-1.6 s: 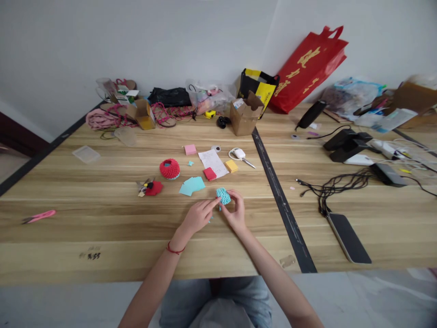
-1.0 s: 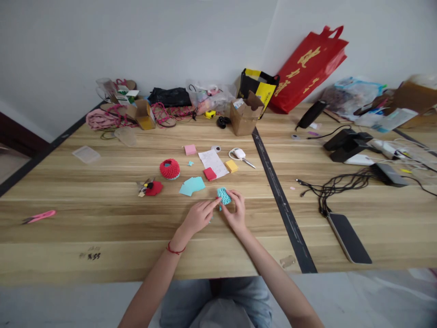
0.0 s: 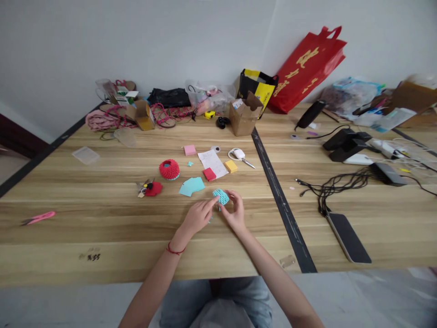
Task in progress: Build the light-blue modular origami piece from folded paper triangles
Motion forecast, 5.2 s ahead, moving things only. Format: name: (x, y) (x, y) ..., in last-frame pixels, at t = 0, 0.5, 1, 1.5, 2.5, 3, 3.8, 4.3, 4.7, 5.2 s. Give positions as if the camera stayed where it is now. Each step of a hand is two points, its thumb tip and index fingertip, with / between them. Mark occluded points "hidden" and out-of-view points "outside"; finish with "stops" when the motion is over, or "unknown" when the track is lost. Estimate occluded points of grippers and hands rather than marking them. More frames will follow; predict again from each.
light-blue modular origami piece: (221, 197) (216, 201) (212, 205) (210, 205) (215, 199) (216, 200) stops
left hand: (210, 208)/(219, 197) (208, 199)/(209, 200) (204, 198)/(206, 204) (203, 196)/(202, 206) (205, 202)/(210, 192) (206, 203)/(212, 193) stops
right hand: (221, 205)/(228, 192) (217, 209)/(223, 196) (214, 210)/(213, 200) (213, 211)/(211, 201) (219, 205)/(220, 194) (221, 203)/(220, 194) (223, 200)/(219, 196) (224, 199)/(218, 197) (222, 199)/(216, 198) (223, 197)/(215, 199)

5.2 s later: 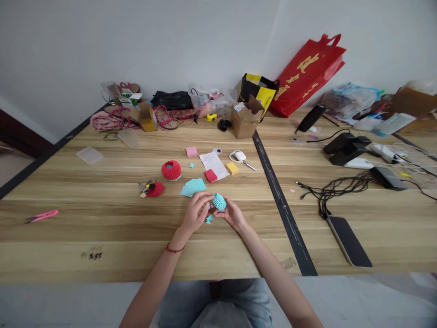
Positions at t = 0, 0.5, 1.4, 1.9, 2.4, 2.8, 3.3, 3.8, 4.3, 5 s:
folded light-blue paper triangle: hidden hidden hidden (204, 196) (202, 207) (203, 207) hidden hidden hidden hidden
left hand: (208, 204)/(215, 198) (211, 203)/(210, 202) (210, 203)/(209, 205) (205, 197)/(203, 195) (214, 206)/(210, 206) (215, 206)/(209, 208) (214, 204)/(209, 207) stops

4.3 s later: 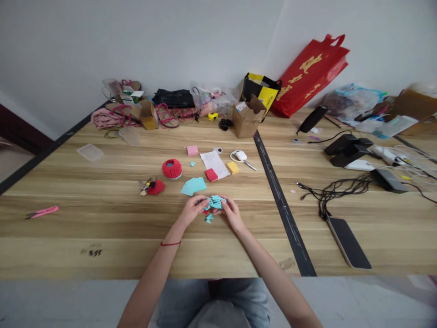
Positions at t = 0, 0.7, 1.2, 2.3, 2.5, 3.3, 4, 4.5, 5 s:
right hand: (222, 201)/(217, 197) (220, 204)/(216, 198) (219, 206)/(218, 197) (219, 205)/(218, 198) (218, 205)/(219, 198) (219, 206)/(220, 200) (220, 206)/(220, 200) (217, 210)/(219, 201) (218, 205)/(218, 201)

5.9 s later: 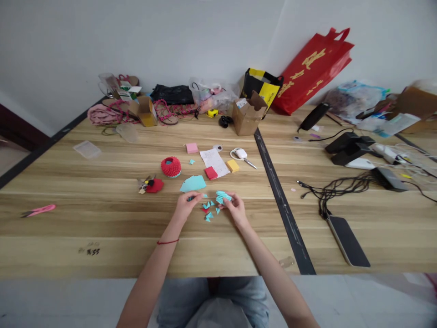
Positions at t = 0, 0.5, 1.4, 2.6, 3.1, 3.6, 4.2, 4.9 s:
left hand: (205, 196)/(204, 198) (206, 195)/(206, 201) (209, 197)/(207, 198) (210, 200)/(210, 199) (210, 201)/(208, 201) (209, 199)/(208, 200) (211, 202)/(212, 199) (212, 202)/(210, 204)
right hand: (223, 199)/(224, 196) (221, 201)/(222, 196) (220, 203)/(222, 195) (216, 207)/(219, 199) (218, 205)/(220, 197) (217, 207)/(219, 199) stops

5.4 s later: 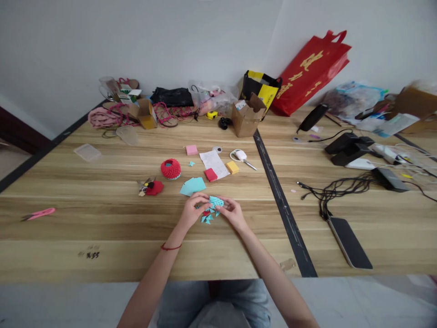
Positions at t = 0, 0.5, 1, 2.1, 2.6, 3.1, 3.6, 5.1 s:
left hand: (212, 204)/(210, 205) (208, 198)/(211, 203) (214, 205)/(210, 207) (214, 206)/(211, 203) (209, 200)/(210, 204) (210, 204)/(210, 205) (209, 202)/(208, 204) (206, 198)/(210, 196)

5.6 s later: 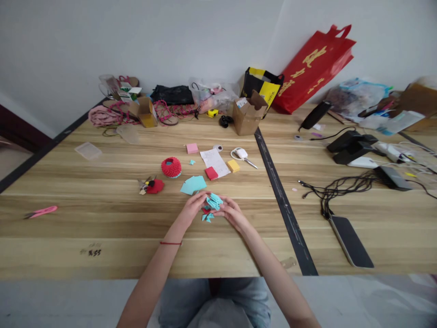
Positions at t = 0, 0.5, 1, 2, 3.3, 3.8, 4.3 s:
light-blue modular origami piece: (214, 201) (218, 198) (209, 210) (206, 214) (208, 213) (208, 213) (219, 198)
right hand: (221, 206)/(217, 198) (224, 201)/(219, 194) (214, 218)/(209, 204) (212, 220)/(207, 205) (214, 220)/(208, 206) (214, 221)/(207, 207) (221, 208)/(222, 194)

